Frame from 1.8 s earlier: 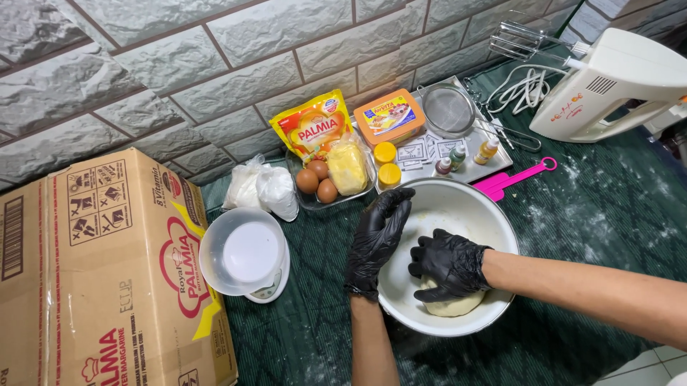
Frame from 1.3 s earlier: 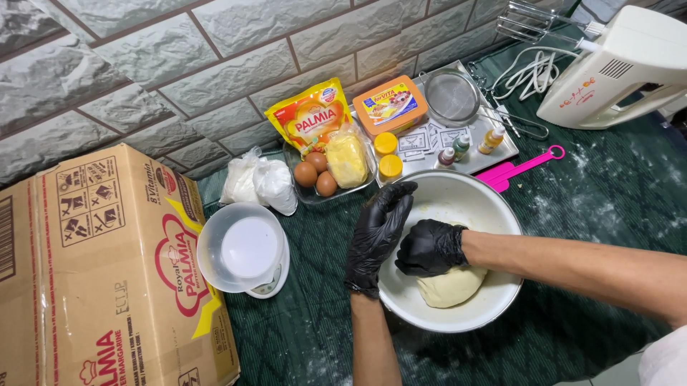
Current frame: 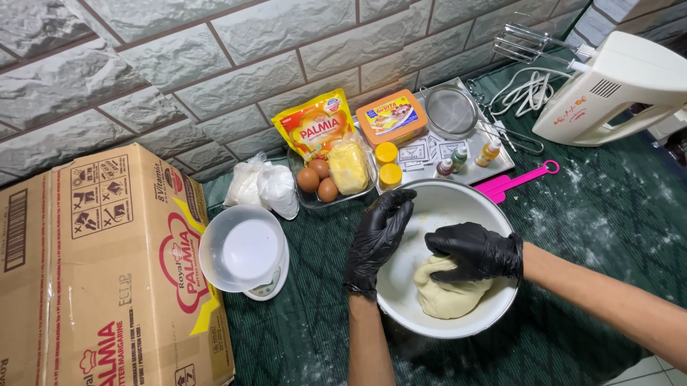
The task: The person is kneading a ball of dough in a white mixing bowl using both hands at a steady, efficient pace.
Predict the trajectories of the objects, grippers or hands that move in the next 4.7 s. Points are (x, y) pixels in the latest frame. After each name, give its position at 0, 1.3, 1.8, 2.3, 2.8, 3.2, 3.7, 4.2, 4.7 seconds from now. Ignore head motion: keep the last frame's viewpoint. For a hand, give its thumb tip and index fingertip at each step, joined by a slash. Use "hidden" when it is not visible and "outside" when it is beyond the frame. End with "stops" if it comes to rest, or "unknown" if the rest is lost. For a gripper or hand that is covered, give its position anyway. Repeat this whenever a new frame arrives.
ball of pale dough: (451, 285) (420, 270) (420, 269) (420, 265) (424, 268) (426, 282) (423, 280) (411, 249) (424, 279)
right hand: (436, 278)/(432, 253) (388, 254)/(399, 234) (379, 250)/(385, 229) (385, 250)/(386, 228) (421, 266)/(411, 237) (427, 309)/(426, 287) (412, 308)/(402, 246) (410, 262)/(418, 245) (409, 302)/(405, 255)

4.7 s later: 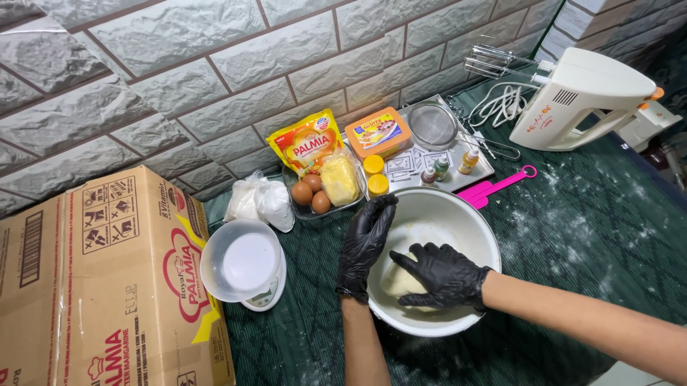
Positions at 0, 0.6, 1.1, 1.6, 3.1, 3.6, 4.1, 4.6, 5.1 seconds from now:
ball of pale dough: (414, 281) (406, 274) (409, 273) (413, 293) (410, 280) (417, 249) (413, 265) (398, 253) (401, 248)
left hand: (392, 208)/(395, 199) (393, 208)/(398, 199) (389, 205)/(396, 196) (388, 208)/(393, 198) (372, 215)/(366, 213) (371, 217)/(367, 214) (372, 218)/(369, 212) stops
right hand: (399, 302)/(394, 258) (375, 271)/(384, 243) (375, 273)/(380, 242) (409, 303)/(407, 273) (368, 278)/(384, 262) (424, 329)/(416, 321) (432, 280)/(400, 239) (420, 298)/(426, 268) (375, 262)/(377, 252)

